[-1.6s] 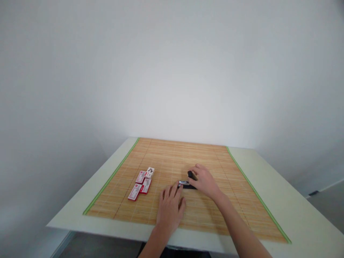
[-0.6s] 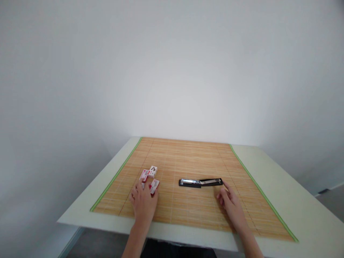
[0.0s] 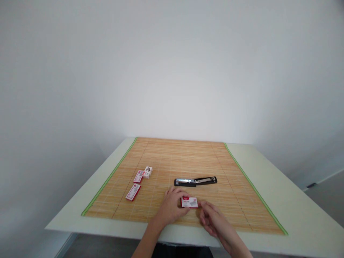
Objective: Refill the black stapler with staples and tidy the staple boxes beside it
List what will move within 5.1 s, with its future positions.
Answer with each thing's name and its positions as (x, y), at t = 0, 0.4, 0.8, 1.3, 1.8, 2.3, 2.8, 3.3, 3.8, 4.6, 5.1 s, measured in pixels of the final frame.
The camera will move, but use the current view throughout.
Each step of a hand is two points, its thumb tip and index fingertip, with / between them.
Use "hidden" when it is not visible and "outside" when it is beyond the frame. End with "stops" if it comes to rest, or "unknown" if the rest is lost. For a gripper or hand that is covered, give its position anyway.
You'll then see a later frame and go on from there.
red and white staple box: (189, 202) (194, 199) (192, 200) (190, 199) (181, 200) (189, 198) (190, 198) (192, 198) (190, 202) stops
strip of staples: hidden hidden hidden hidden hidden (198, 197) (199, 196) hidden hidden (183, 186) (182, 185)
left hand: (189, 209)/(191, 199) (185, 210)/(183, 193) (182, 208)/(184, 199) (177, 206)/(179, 198) (177, 206)/(179, 198) (179, 206)/(179, 197) (179, 205)/(179, 197) (178, 206)/(179, 196) (187, 208)/(185, 196) (182, 193)/(181, 186) (182, 192)/(181, 186)
right hand: (201, 200)/(197, 208) (200, 198)/(199, 196) (198, 205)/(198, 188) (196, 201)/(193, 194) (184, 198)/(183, 198) (200, 192)/(200, 199) (203, 192)/(202, 196) (204, 203)/(202, 191) (195, 207)/(192, 198) (183, 186)/(183, 186) (183, 188)/(182, 185)

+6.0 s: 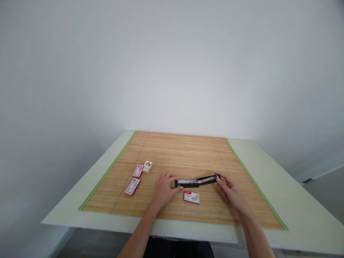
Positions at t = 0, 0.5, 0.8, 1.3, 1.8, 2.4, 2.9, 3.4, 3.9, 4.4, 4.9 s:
black stapler: (197, 182) (182, 182) (188, 180) (202, 186) (202, 188) (194, 190) stops
red and white staple box: (191, 197) (191, 197) (191, 197) (192, 200) (178, 197) (186, 197) (186, 197) (186, 197) hidden hidden hidden
red and white staple box: (133, 187) (133, 187) (133, 187) (133, 187) (133, 187) (133, 187) (142, 189) (173, 193) (187, 196) stops
red and white staple box: (138, 171) (138, 171) (138, 171) (138, 171) (138, 171) (138, 171) (138, 171) (138, 171) (138, 171) (138, 171) (171, 189)
left hand: (183, 188)/(182, 181) (183, 188)/(181, 182) (181, 185)/(179, 174) (192, 208)/(195, 190) (183, 210)/(181, 189) (190, 210)/(183, 181) (144, 200)/(140, 183) (174, 202)/(173, 185) (188, 208)/(190, 189) (142, 176)/(142, 162) (170, 198)/(173, 180)
right hand: (222, 180)/(218, 174) (181, 185)/(180, 181) (190, 182)/(186, 177) (205, 186)/(203, 180) (203, 188)/(201, 182) (196, 190)/(195, 181) (200, 188)/(197, 181) (196, 190)/(196, 183) stops

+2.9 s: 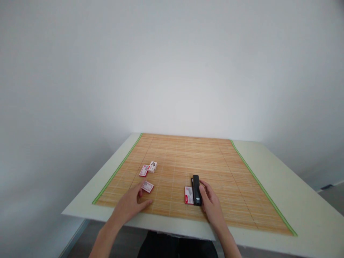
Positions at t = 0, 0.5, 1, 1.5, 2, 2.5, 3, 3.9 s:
red and white staple box: (147, 187) (176, 191) (189, 195) (189, 194) (189, 194) hidden hidden hidden
red and white staple box: (144, 171) (144, 171) (144, 171) (144, 171) (174, 187) (190, 194) stops
small white staple box: (153, 167) (153, 167) (153, 167) (153, 167) (153, 167) (153, 167) (154, 167) (188, 179)
left hand: (149, 198)/(145, 182) (177, 200)/(176, 183) (191, 206)/(192, 188) (147, 175)/(147, 162) (174, 196)/(176, 179) (192, 206)/(195, 186) (152, 162)/(151, 161) (183, 176)/(183, 174)

